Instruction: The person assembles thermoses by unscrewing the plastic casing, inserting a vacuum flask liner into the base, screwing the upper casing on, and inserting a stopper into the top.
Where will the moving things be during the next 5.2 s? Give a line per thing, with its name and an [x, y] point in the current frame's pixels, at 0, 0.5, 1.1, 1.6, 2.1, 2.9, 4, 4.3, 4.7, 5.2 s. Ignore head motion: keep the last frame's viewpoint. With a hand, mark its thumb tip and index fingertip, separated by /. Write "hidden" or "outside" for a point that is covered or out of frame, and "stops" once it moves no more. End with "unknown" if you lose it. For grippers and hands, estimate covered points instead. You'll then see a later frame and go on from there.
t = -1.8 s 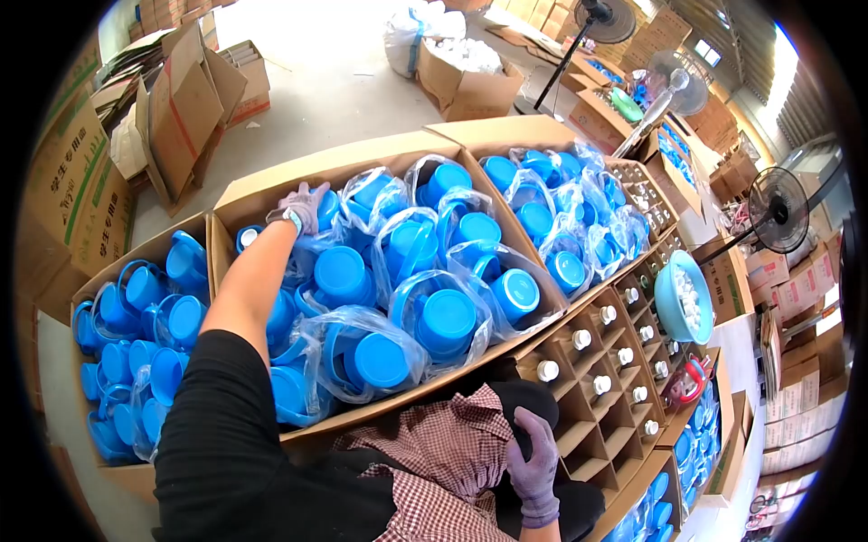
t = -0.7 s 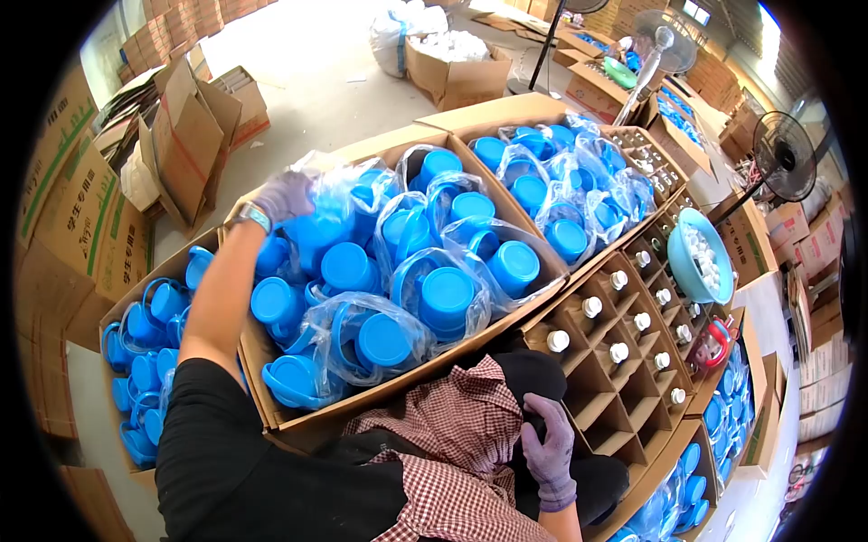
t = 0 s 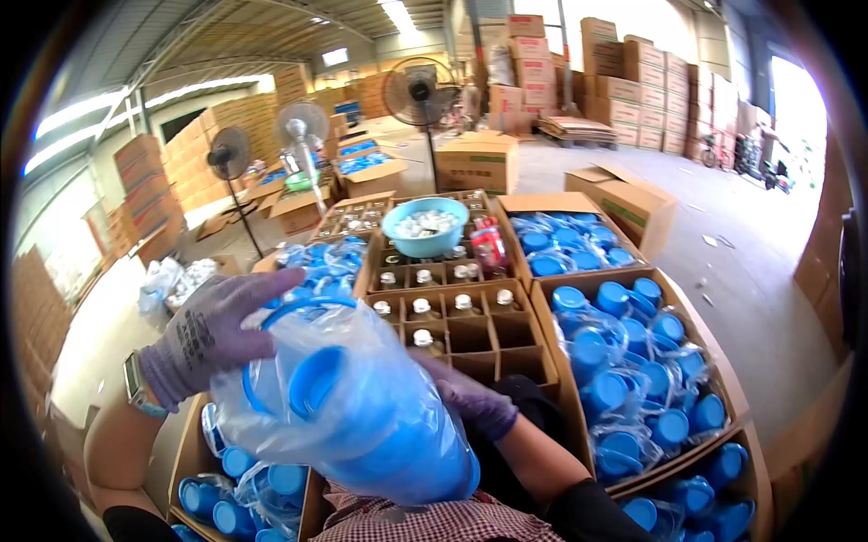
blue thermos base casing: [393, 434] [390, 451] [383, 458] [352, 455] [402, 418] [420, 401] stops
blue thermos upper casing: [330, 386] [294, 395] [287, 412] [288, 409] [374, 343] [410, 331] [405, 331] [409, 340] [355, 300] [298, 365]
clear plastic bag: [346, 404] [311, 424] [314, 437] [323, 420] [405, 439] [416, 424] stops
left hand: [268, 352]/[286, 305] [252, 388]/[238, 372] [217, 410]/[209, 399] [238, 400]/[258, 386] [382, 456]/[423, 443] [374, 346]/[386, 339] [358, 344]/[374, 333] [383, 322]/[393, 321] [325, 289]/[356, 288] [258, 355]/[292, 344]
right hand: [421, 388]/[383, 358] [474, 498]/[462, 492] [452, 521]/[439, 515] [415, 347]/[399, 331] [458, 475]/[448, 476] [440, 357]/[434, 338] [456, 329]/[447, 326] [438, 333]/[426, 331] [383, 255]/[357, 267] [371, 370]/[355, 352]

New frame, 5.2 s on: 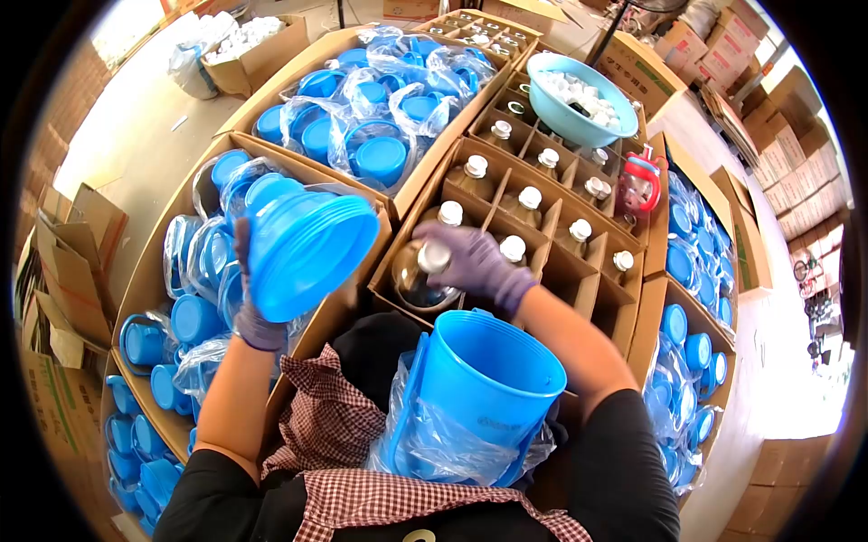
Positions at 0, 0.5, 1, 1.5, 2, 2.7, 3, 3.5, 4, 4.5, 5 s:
blue thermos base casing: [475, 400] [475, 400] [475, 400] [475, 400] [470, 426] [452, 385] [438, 485] [430, 536] [383, 534] [411, 535] [474, 505]
blue thermos upper casing: [306, 247] [382, 197] [465, 176] [548, 319] [548, 327] [513, 310] [542, 472] outside outside outside [574, 519]
silver flask liner with white stopper: [426, 275] [615, 169] [548, 324] [572, 310] [600, 293] [546, 263] [645, 456] hidden hidden hidden hidden
clear plastic bag: [454, 440] [454, 440] [454, 440] [454, 440] [454, 440] [416, 428] [454, 538] outside outside outside outside
left hand: [231, 215]/[312, 194] [401, 131]/[449, 134] [406, 100]/[485, 135] [541, 272]/[560, 283] [534, 319]/[534, 277] [512, 307]/[515, 305] [527, 348]/[546, 296] outside/[514, 517] outside outside/[492, 522] outside/[502, 454]
right hand: [429, 281]/[419, 239] [702, 10]/outside [552, 253]/[556, 232] [606, 278]/[591, 261] [554, 344]/[589, 255] [456, 475]/[511, 361] outside/[552, 530] unknown

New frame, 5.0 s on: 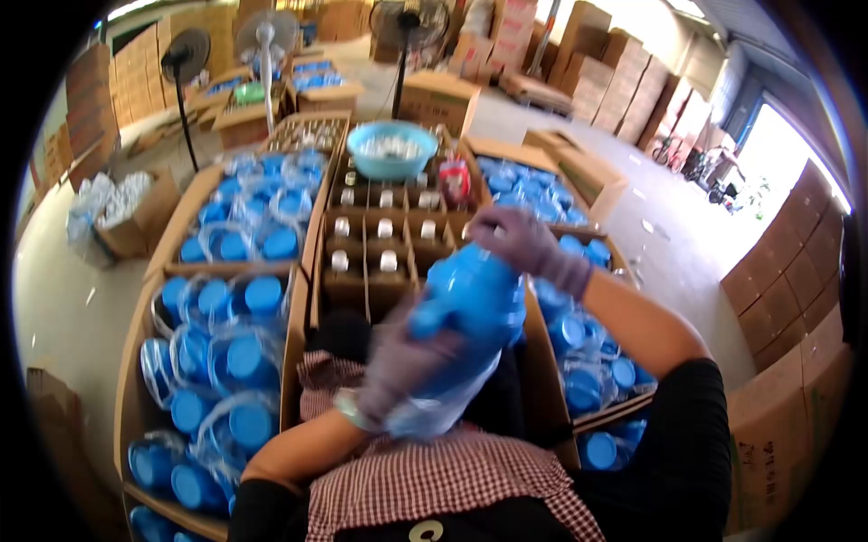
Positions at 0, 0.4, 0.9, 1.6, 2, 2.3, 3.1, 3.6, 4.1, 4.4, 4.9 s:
blue thermos base casing: [445, 366] [416, 397] [404, 403] [372, 315] [400, 296] [398, 318] [375, 311] [328, 376] [244, 372] [132, 424] [124, 424]
blue thermos upper casing: [475, 291] [455, 340] [461, 356] [236, 239] [258, 238] [296, 226] [269, 228] [241, 312] [205, 452] [113, 518] [91, 477]
silver flask liner with white stopper: hidden [490, 309] [493, 329] [360, 253] [294, 214] [255, 191] [222, 193] [186, 271] [181, 459] hidden hidden
clear plastic bag: [431, 404] [394, 409] [400, 425] [408, 328] [421, 300] [433, 351] [410, 346] [343, 399] [222, 353] [128, 395] [120, 409]
left hand: [457, 344]/[418, 294] [401, 372]/[409, 307] [389, 406]/[380, 336] [250, 334]/[270, 324] [271, 324]/[305, 297] [292, 335]/[304, 326] [277, 363]/[302, 370] [237, 415]/[223, 393] [278, 486]/[259, 440] [182, 516]/[154, 491] [137, 484]/[122, 465]
right hand: [476, 242]/[478, 239] [462, 354]/[440, 261] [490, 371]/[468, 227] [470, 371]/[472, 347] [473, 325]/[480, 300] [441, 346]/[434, 338] [423, 358]/[415, 352] [364, 339]/[353, 308] [188, 499]/[126, 459] [115, 291]/[112, 289] [149, 385]/[151, 369]

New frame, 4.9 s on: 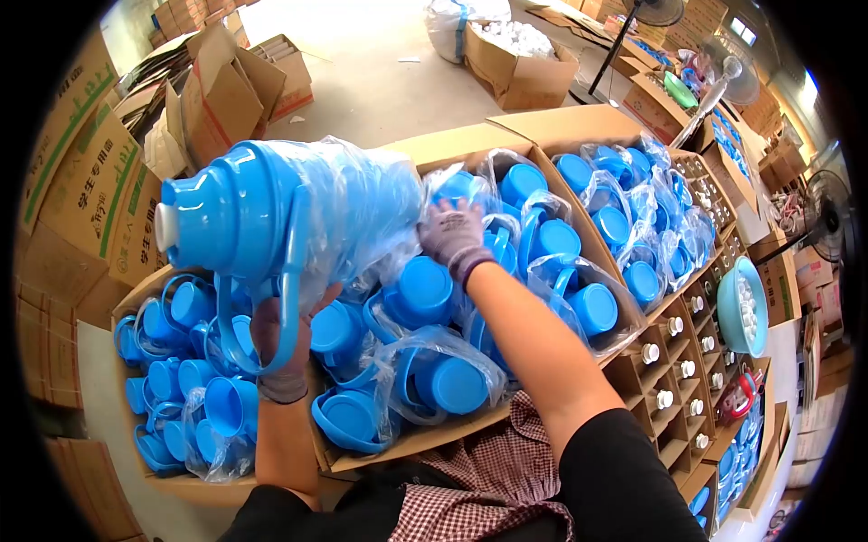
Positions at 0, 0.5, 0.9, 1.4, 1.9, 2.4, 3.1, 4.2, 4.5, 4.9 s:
blue thermos base casing: [339, 214] [344, 252] [377, 255] hidden hidden hidden hidden hidden hidden hidden
blue thermos upper casing: [221, 213] [309, 197] [388, 212] [363, 243] [363, 243] [363, 243] hidden hidden hidden hidden
silver flask liner with white stopper: [165, 226] [277, 173] [394, 198] [398, 207] [403, 219] [408, 233] hidden hidden hidden hidden
clear plastic bag: [359, 214] [357, 267] [372, 258] [388, 247] [388, 247] [388, 247] [388, 247] hidden hidden hidden
blue thermos cup lid: [422, 287] [422, 287] [422, 287] [422, 287] [405, 190] [427, 292] stops
blue thermos cup lid: [458, 191] [458, 191] [458, 191] [458, 191] [458, 191] [458, 191] [456, 164] hidden hidden hidden
blue thermos base casing: hidden hidden hidden hidden hidden hidden hidden [508, 236] hidden outside
blue thermos upper casing: hidden hidden hidden hidden hidden hidden hidden [528, 191] hidden [620, 522]
clear plastic bag: hidden hidden hidden [431, 207] [431, 207] [431, 207] [431, 207] [518, 184] hidden [597, 517]
left hand: [279, 310]/[285, 272] [325, 276]/[332, 276] [389, 268]/[381, 256] [383, 257]/[359, 230] [428, 205]/[394, 149] [438, 300]/[441, 244] [465, 181]/[467, 133] [506, 154]/[505, 146] unknown
right hand: [415, 223]/[433, 210] [381, 253]/[392, 189] [384, 230]/[371, 212] [535, 365]/[527, 332] [590, 428]/[590, 397] [590, 428]/[590, 400] [588, 429]/[585, 398] [596, 441]/[597, 416] [677, 522]/[711, 466] outside/[625, 531]

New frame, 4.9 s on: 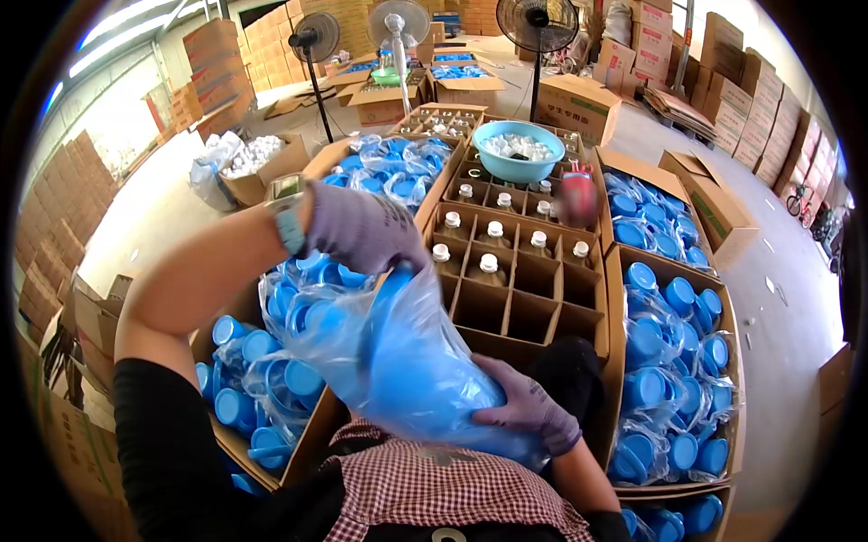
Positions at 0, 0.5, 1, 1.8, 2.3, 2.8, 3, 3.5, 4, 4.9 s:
blue thermos base casing: [441, 400] [476, 386] [472, 344] [465, 349] [481, 354] [481, 356] [482, 351] [481, 353] [483, 379] [478, 351]
blue thermos upper casing: [332, 332] [408, 303] [477, 258] [466, 256] [503, 265] [491, 258] [493, 258] [491, 259] [497, 279] [499, 259]
clear plastic bag: [393, 359] [473, 405] [472, 402] [506, 362] stops
left hand: [381, 265]/[413, 271] [539, 337]/[556, 326] [491, 411]/[505, 412] [426, 250]/[449, 243] [477, 258]/[495, 271] [464, 256]/[478, 268] [467, 263]/[477, 272] [463, 262]/[476, 270] [436, 278]/[457, 290] [446, 270]/[482, 258]
right hand: [473, 422]/[476, 355] [497, 398]/[523, 368] [578, 338]/[575, 316] [549, 393]/[537, 370] [481, 333]/[505, 271] [463, 330]/[500, 264] [469, 291]/[511, 222] [470, 284]/[512, 216] [538, 294]/[534, 299] [531, 299]/[524, 297]

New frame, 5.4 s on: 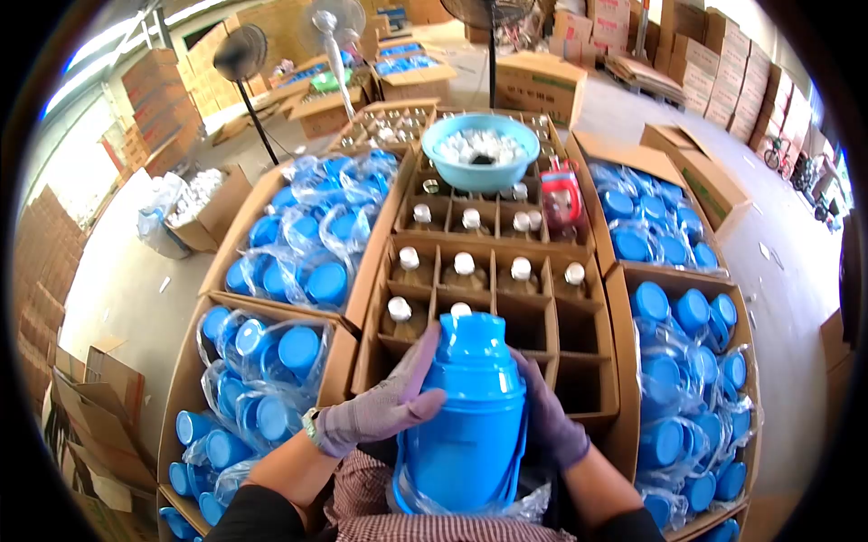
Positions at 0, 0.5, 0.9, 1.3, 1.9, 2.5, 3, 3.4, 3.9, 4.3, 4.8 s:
blue thermos base casing: [461, 451] [461, 448] [461, 448] [461, 448] [461, 448] [461, 448] [467, 460] [465, 461] [438, 460] [460, 514] [431, 527]
blue thermos upper casing: [472, 359] [368, 285] [338, 323] [342, 312] [378, 281] [463, 363] [464, 368] [465, 367] [469, 366] [461, 482] outside
silver flask liner with white stopper: [460, 310] [460, 310] [461, 300] [501, 220] [464, 360] [471, 339] [477, 320] [469, 321] [470, 317] [480, 407] hidden
clear plastic bag: [488, 507] [488, 507] [488, 507] [488, 507] hidden hidden hidden hidden hidden hidden outside
left hand: [440, 400]/[432, 323] [324, 274]/[372, 269] [290, 295]/[349, 281] [330, 273]/[387, 275] [325, 250]/[384, 248] [438, 331]/[488, 332] [436, 369]/[467, 336] [458, 385]/[438, 340] [457, 346]/[491, 349] [445, 366]/[489, 364] outside/[441, 506]
right hand: [516, 369]/[493, 345] [442, 276]/[441, 259] [452, 286]/[462, 237] [526, 46]/[530, 66] [450, 316]/[452, 303] [471, 321]/[466, 313] [461, 366]/[478, 300] [489, 390]/[487, 310] [403, 478]/[396, 405] [469, 539]/[394, 499] outside

